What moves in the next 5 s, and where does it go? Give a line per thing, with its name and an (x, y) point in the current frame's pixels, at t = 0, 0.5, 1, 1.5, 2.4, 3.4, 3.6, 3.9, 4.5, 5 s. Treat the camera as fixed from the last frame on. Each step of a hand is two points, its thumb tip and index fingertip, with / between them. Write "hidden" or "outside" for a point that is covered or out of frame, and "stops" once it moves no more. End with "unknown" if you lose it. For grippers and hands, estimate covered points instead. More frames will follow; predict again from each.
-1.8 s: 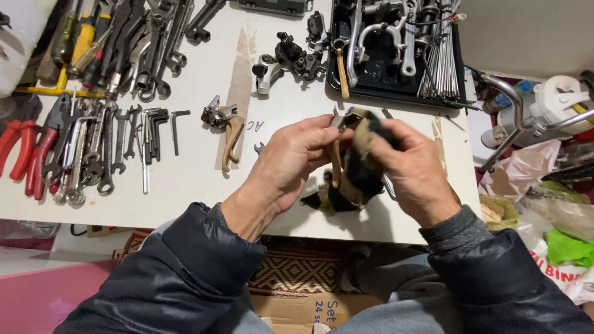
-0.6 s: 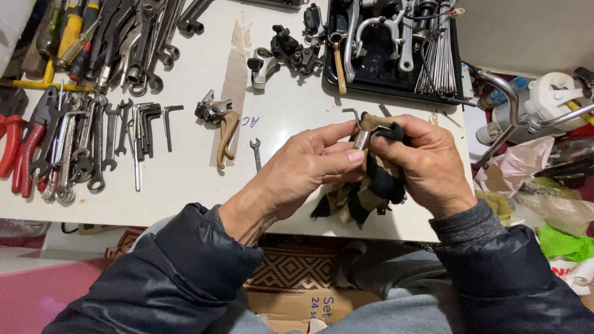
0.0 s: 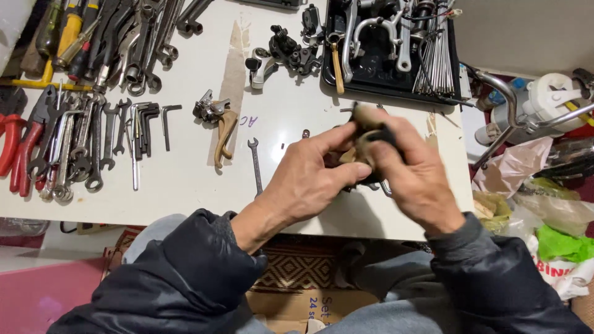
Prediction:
bicycle brake lever with tan handle: (351, 154) (352, 152) (356, 152) (357, 151) (337, 133) (334, 128) (345, 148) (335, 123) (335, 123) (348, 149)
black and tan striped cloth: (369, 144) (374, 154) (374, 160) (381, 159) (380, 176) (379, 174) (385, 161) (378, 179) (382, 169) (385, 161)
left hand: (365, 170)/(367, 124) (362, 167)/(360, 124) (365, 173)/(369, 131) (360, 165)/(360, 127) (354, 182)/(372, 142) (347, 180)/(368, 147) (338, 170)/(355, 137) (342, 176)/(365, 148) (341, 174)/(363, 145) (353, 173)/(364, 131)
right hand: (375, 144)/(365, 111) (397, 115)/(377, 128) (396, 115)/(383, 123) (409, 107)/(401, 108) (383, 147)/(391, 132) (384, 147)/(387, 130) (408, 137)/(402, 116) (382, 147)/(372, 143) (388, 151)/(386, 131) (389, 144)/(397, 125)

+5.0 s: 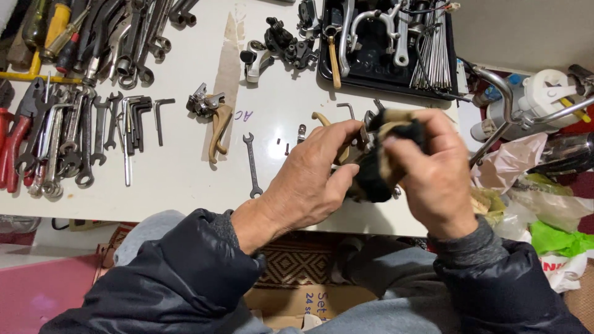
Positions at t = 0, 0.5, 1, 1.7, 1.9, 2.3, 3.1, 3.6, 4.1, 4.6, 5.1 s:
bicycle brake lever with tan handle: (345, 145) (329, 129) (340, 174) (323, 174) (312, 174) (319, 181) (346, 168) (345, 169) (335, 161) (336, 156) (355, 146)
black and tan striped cloth: (382, 158) (380, 175) (368, 162) (367, 161) (345, 171) (354, 194) (359, 201) (351, 197) (348, 177) (359, 161) (357, 180)
left hand: (351, 170)/(362, 127) (353, 170)/(368, 129) (352, 132)/(356, 149) (343, 125)/(350, 140) (331, 119)/(332, 141) (373, 153)/(346, 154) (347, 137)/(334, 164) (345, 135)/(333, 162) (338, 124)/(336, 153) (337, 119)/(342, 145) (346, 115)/(339, 140)
right hand: (387, 140)/(395, 121) (388, 145)/(394, 132) (377, 150)/(374, 123) (373, 154)/(368, 132) (367, 169)/(352, 135) (359, 161)/(361, 153) (360, 161)/(364, 156) (361, 164)/(363, 158) (357, 165)/(358, 151) (376, 146)/(382, 132) (365, 140)/(374, 128)

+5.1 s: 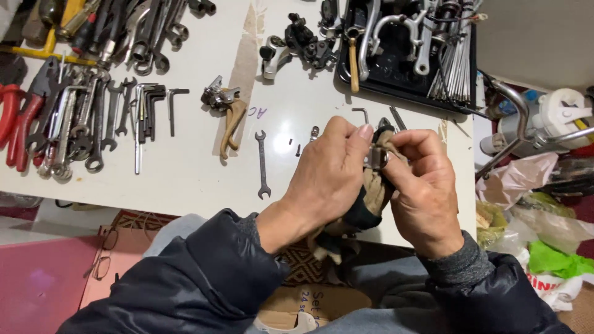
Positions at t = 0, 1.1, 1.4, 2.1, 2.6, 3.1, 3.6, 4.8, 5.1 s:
bicycle brake lever with tan handle: (371, 160) (337, 147) (305, 226) (320, 190) (324, 159) (341, 175) (339, 156) (334, 144) (347, 151)
black and tan striped cloth: (369, 193) (360, 156) (347, 174) (346, 170) (360, 148) (361, 177) (377, 164) (422, 151) (388, 151)
left hand: (366, 127)/(355, 151) (332, 114)/(321, 142) (338, 128)/(333, 154) (329, 130)/(335, 138) (322, 122)/(325, 124) (353, 137)/(352, 145) (336, 121)/(343, 129) (358, 141)/(350, 137) (360, 154)/(362, 149)
right hand: (381, 153)/(392, 142) (383, 139)/(379, 122) (355, 153)/(344, 137) (338, 151)/(338, 137) (385, 107)/(384, 92) (366, 124)/(358, 115) (416, 116)/(421, 118) (474, 158)/(474, 124) (391, 164)/(387, 132)

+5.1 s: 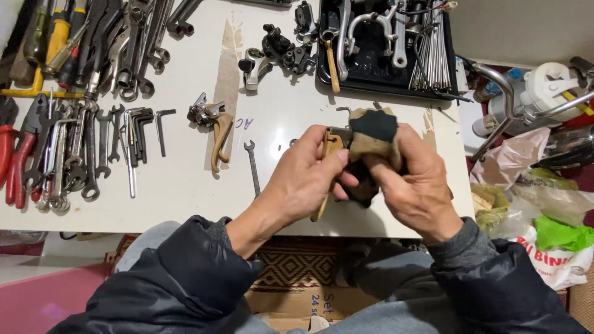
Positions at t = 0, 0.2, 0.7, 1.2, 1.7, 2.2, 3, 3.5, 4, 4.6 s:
bicycle brake lever with tan handle: (331, 151) (339, 155) (332, 154) (342, 143) (339, 140) (333, 143) (342, 167) (335, 156) (341, 166) (326, 170)
black and tan striped cloth: (371, 147) (373, 154) (371, 157) (367, 173) (364, 170) (384, 168) (364, 169) (373, 174) (367, 175) (375, 186)
left hand: (344, 153)/(346, 147) (354, 168)/(350, 160) (343, 142)/(347, 155) (349, 152)/(356, 125) (346, 145)/(348, 153) (337, 142)/(341, 154) (348, 176)/(359, 152) (336, 159)/(337, 140) (345, 167)/(354, 159) (349, 198)/(329, 149)
right hand: (376, 158)/(367, 128) (374, 156)/(377, 152) (373, 144)/(374, 137) (371, 154)/(386, 149) (373, 148)/(374, 135) (408, 143)/(410, 125) (369, 172)/(375, 167) (381, 160)/(377, 144) (365, 163)/(384, 163) (373, 171)/(368, 162)

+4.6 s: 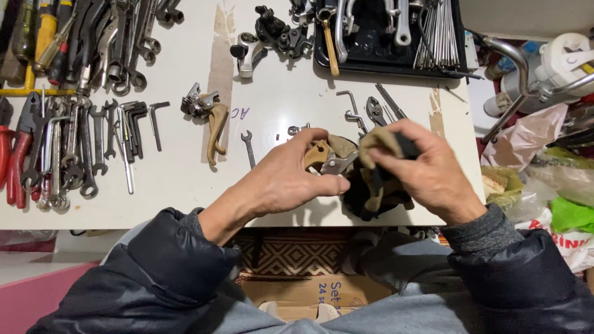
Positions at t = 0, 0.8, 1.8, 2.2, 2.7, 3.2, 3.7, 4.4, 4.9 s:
bicycle brake lever with tan handle: (323, 158) (304, 179) (313, 187) (317, 189) (313, 188) (318, 187) (323, 173) (312, 164) (319, 166)
black and tan striped cloth: (376, 173) (335, 162) (336, 165) (337, 168) (336, 170) (339, 168) (355, 176) (356, 186) (354, 189)
left hand: (347, 187)/(327, 135) (309, 199)/(301, 162) (313, 206)/(316, 154) (323, 207)/(321, 161) (323, 208)/(317, 164) (318, 210)/(322, 162) (330, 189)/(329, 160) (307, 135)/(321, 150) (314, 135)/(326, 149)
right hand: (374, 157)/(369, 147) (338, 175)/(330, 172) (329, 187)/(323, 175) (333, 183)/(330, 178) (332, 182)/(329, 175) (335, 176)/(332, 171) (355, 148)/(354, 134) (349, 156)/(348, 146) (344, 164)/(342, 152)

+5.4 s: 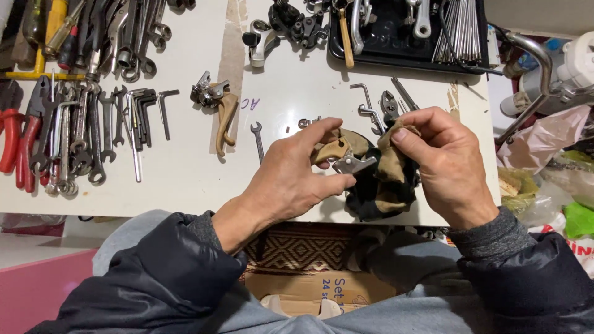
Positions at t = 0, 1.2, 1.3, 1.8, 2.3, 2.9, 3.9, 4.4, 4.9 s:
bicycle brake lever with tan handle: (338, 156) (331, 165) (333, 168) (329, 165) (330, 170) (330, 176) (333, 170) (335, 179) (345, 176)
black and tan striped cloth: (386, 174) (360, 177) (358, 172) (355, 172) (354, 172) (344, 156) (370, 175) (360, 165) (368, 159)
left hand: (352, 181)/(341, 122) (340, 191)/(344, 143) (343, 193)/(341, 142) (332, 190)/(334, 139) (336, 196)/(336, 143) (334, 197)/(335, 146) (337, 197)/(332, 135) (346, 200)/(346, 140) (355, 197)/(349, 136)
right hand: (396, 134)/(397, 123) (352, 165)/(353, 160) (355, 163)/(356, 165) (352, 162)/(352, 159) (346, 168)/(344, 164) (338, 169)/(334, 166) (395, 189)/(395, 170) (372, 180)/(367, 167) (356, 165)/(349, 147)

